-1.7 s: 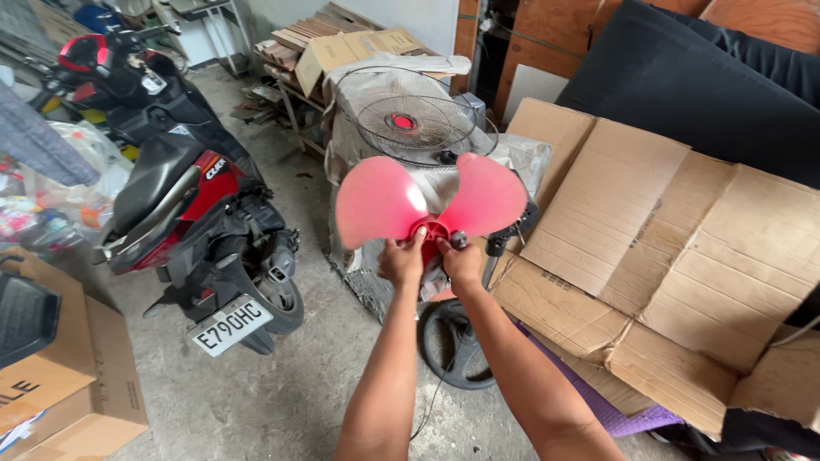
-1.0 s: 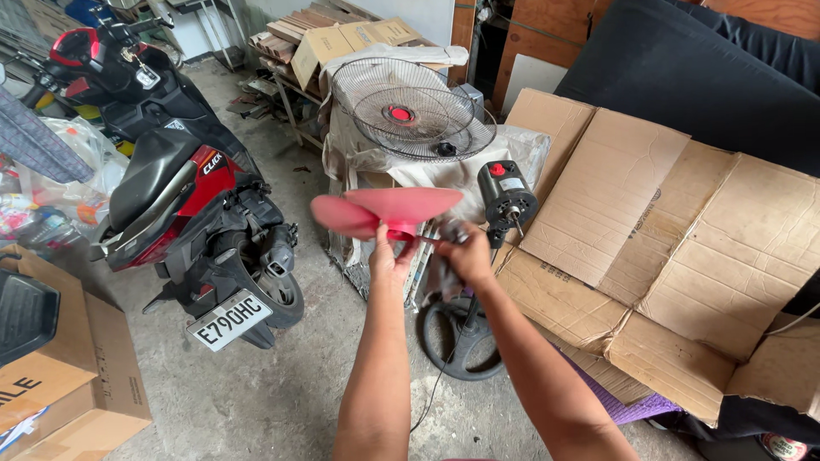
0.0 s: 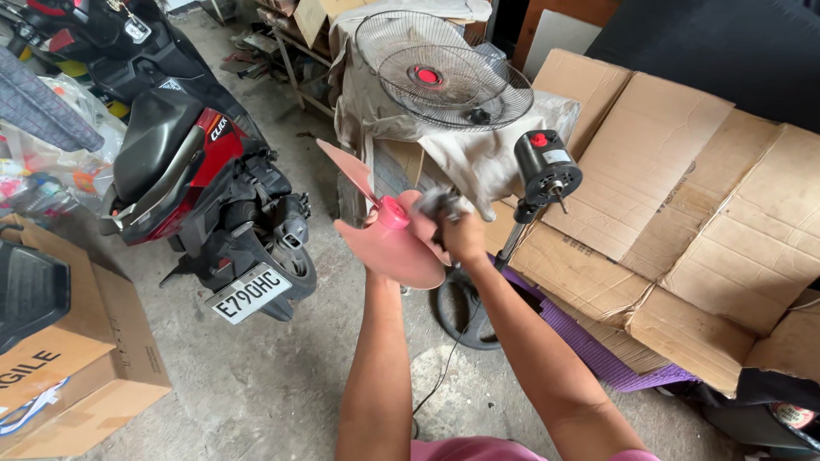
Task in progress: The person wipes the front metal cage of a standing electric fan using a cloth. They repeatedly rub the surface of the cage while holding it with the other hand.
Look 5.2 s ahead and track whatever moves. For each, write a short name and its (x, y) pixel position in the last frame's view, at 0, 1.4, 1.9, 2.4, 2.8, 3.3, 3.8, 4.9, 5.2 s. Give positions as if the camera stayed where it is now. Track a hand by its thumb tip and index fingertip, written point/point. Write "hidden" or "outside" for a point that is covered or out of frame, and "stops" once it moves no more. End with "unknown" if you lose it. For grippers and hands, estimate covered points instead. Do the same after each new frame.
pink three-blade fan propeller: (392, 218) (421, 143) (483, 113) (519, 95) (537, 71) (514, 56) (514, 47) (498, 38) (489, 46)
front wire fan cage with red center cap: (427, 73) (427, 73) (427, 73) (427, 73) (427, 73) (427, 73) (421, 71) (376, 39) (322, 43)
dirty gray cloth: (442, 207) (465, 159) (526, 133) (561, 143) (558, 115) (536, 103) (535, 96) (492, 102) (479, 101)
left hand: (338, 216)/(375, 207) (336, 197)/(376, 172) (442, 160)/(436, 151) (480, 131)/(477, 127) (429, 108)/(446, 123) (440, 93)/(440, 108) (438, 114)/(431, 116) (404, 90)/(387, 89) (365, 90)/(345, 102)
right hand: (440, 211)/(446, 215) (446, 181)/(451, 170) (507, 141)/(502, 142) (535, 146)/(532, 143) (534, 111)/(533, 110) (516, 95)/(514, 96) (516, 90)/(517, 87) (491, 85)/(491, 84) (472, 86)/(477, 83)

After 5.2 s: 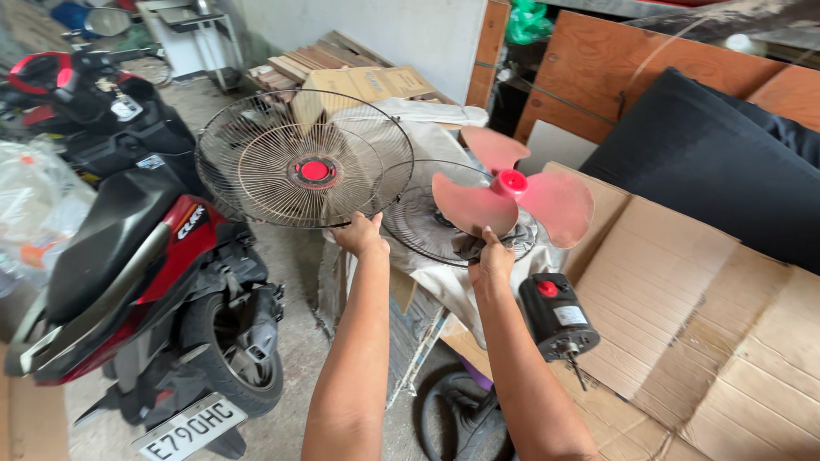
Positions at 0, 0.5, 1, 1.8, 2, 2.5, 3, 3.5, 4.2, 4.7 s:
pink three-blade fan propeller: (509, 187) (456, 214) (461, 219) (477, 228) stops
front wire fan cage with red center cap: (313, 168) (319, 159) (367, 146) (500, 196) (544, 229) (592, 327) (615, 355) (638, 371) (683, 394) (667, 380)
dirty gray cloth: (493, 243) (479, 241) (498, 237) (540, 288) (557, 312) (611, 392) (701, 438) (612, 441) (618, 395) (662, 406)
left hand: (359, 214)/(334, 221) (349, 215)/(331, 202) (384, 217)/(372, 205) (470, 278)/(438, 257) (494, 307)/(460, 282) (527, 373)/(509, 355) (556, 410)/(521, 367) (534, 381)/(549, 377) (559, 379)/(522, 361) (556, 376)/(519, 361)
right hand: (486, 227)/(491, 222) (453, 236)/(460, 230) (480, 229)/(492, 224) (547, 269)/(546, 265) (555, 297)/(569, 283) (591, 377)/(602, 356) (736, 428)/(699, 420) outside/(613, 447) (653, 411)/(638, 388) (660, 417)/(650, 398)

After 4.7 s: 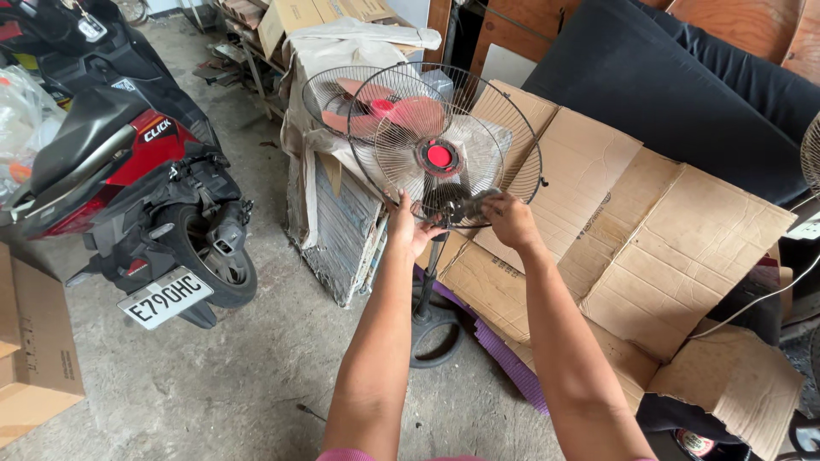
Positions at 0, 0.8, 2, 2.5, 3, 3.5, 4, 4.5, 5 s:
front wire fan cage with red center cap: (439, 155) (446, 155) (470, 186) (469, 190) (466, 198) (463, 196) stops
dirty gray cloth: (474, 205) (463, 224) (444, 202) (429, 199) (399, 219) (393, 224) (432, 204) (395, 215) (406, 212)
left hand: (403, 190)/(392, 195) (395, 199)/(385, 200) (375, 214)/(389, 206) (369, 212)/(392, 210) (365, 205)/(394, 213) (359, 208)/(397, 208) (355, 194)/(386, 202) stops
right hand: (470, 211)/(468, 202) (464, 236)/(463, 229) (448, 224)/(437, 214) (420, 225)/(415, 212) (414, 233)/(407, 217) (412, 238)/(406, 224) (428, 215)/(424, 205) (404, 244)/(402, 228) (417, 232)/(405, 218)

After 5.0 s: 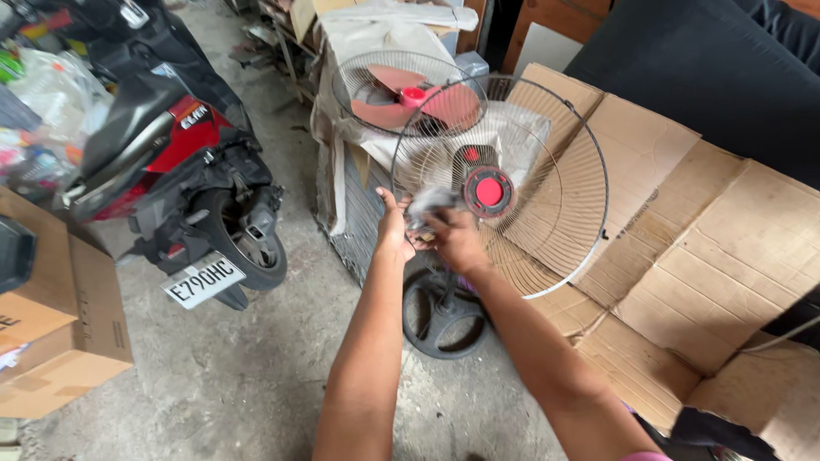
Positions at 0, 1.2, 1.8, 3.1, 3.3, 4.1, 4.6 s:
dirty gray cloth: (432, 211) (410, 202) (438, 200) (440, 205) (429, 210) (408, 204) (409, 207)
left hand: (379, 190)/(414, 201) (370, 179)/(410, 191) (372, 189)/(402, 197) (372, 184)/(404, 191) (373, 183)/(404, 191) (373, 180)/(406, 189) (373, 175)/(411, 193)
right hand: (443, 232)/(431, 218) (419, 231)/(411, 208) (432, 224)/(417, 201) (438, 230)/(431, 208) (434, 229)/(422, 209) (427, 231)/(415, 206) (426, 223)/(414, 203)

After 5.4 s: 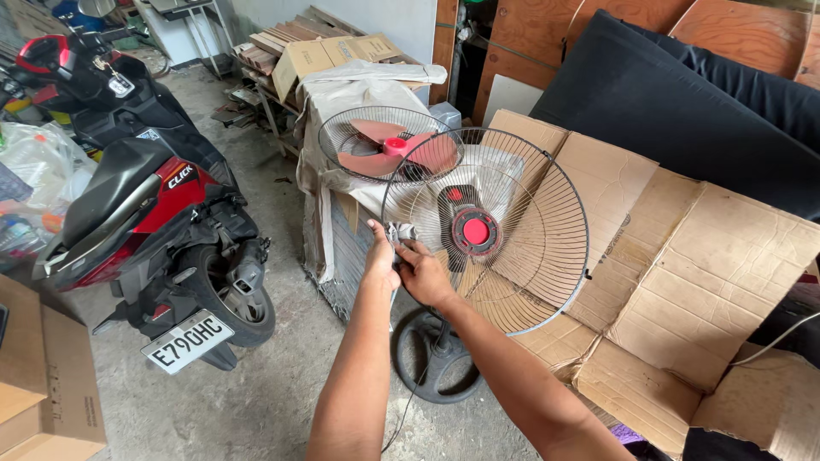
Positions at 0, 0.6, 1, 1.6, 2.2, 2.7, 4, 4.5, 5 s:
dirty gray cloth: (402, 237) (452, 228) (453, 231) (406, 245) (401, 241) (410, 264) (408, 262) (407, 242) (418, 243)
left hand: (369, 219)/(399, 224) (372, 224)/(402, 230) (373, 224)/(405, 233) (375, 225)/(411, 233) (372, 227)/(415, 236) (375, 218)/(400, 233) (383, 253)/(411, 250) (384, 248)/(396, 236) (377, 244)/(380, 236)
right hand: (419, 263)/(408, 240) (444, 253)/(434, 238) (443, 258)/(435, 231) (415, 260)/(412, 234) (394, 255)/(393, 239) (412, 295)/(414, 267) (413, 258)/(409, 240) (411, 264)/(403, 241) (419, 273)/(405, 244)

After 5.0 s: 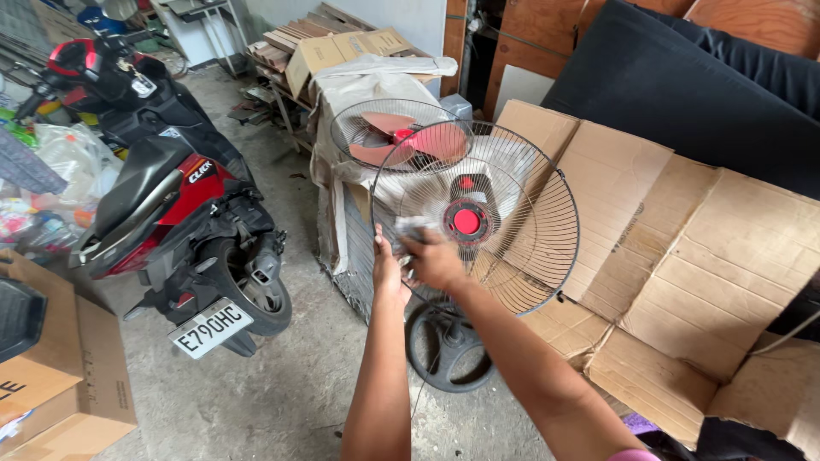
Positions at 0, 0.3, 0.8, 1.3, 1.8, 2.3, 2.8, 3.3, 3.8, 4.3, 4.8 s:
dirty gray cloth: (415, 233) (393, 235) (401, 234) (433, 220) (441, 217) (439, 210) (422, 204) (399, 203) (379, 217) (378, 223) (387, 220)
left hand: (374, 235)/(378, 227) (371, 240)/(375, 232) (371, 232)/(375, 222) (369, 230)/(374, 228) (366, 222)/(371, 220) (364, 219)/(369, 214) (369, 217)/(376, 213) (364, 212)/(372, 207) (363, 212)/(375, 206) (360, 209)/(371, 201) (363, 216)/(378, 214)
right hand: (416, 263)/(402, 235) (405, 259)/(396, 228) (415, 254)/(400, 231) (426, 248)/(420, 217) (431, 237)/(427, 219) (430, 225)/(423, 203) (426, 222)/(418, 202) (417, 229)/(398, 200) (404, 248)/(392, 211) (399, 243)/(386, 221) (398, 239)/(393, 218)

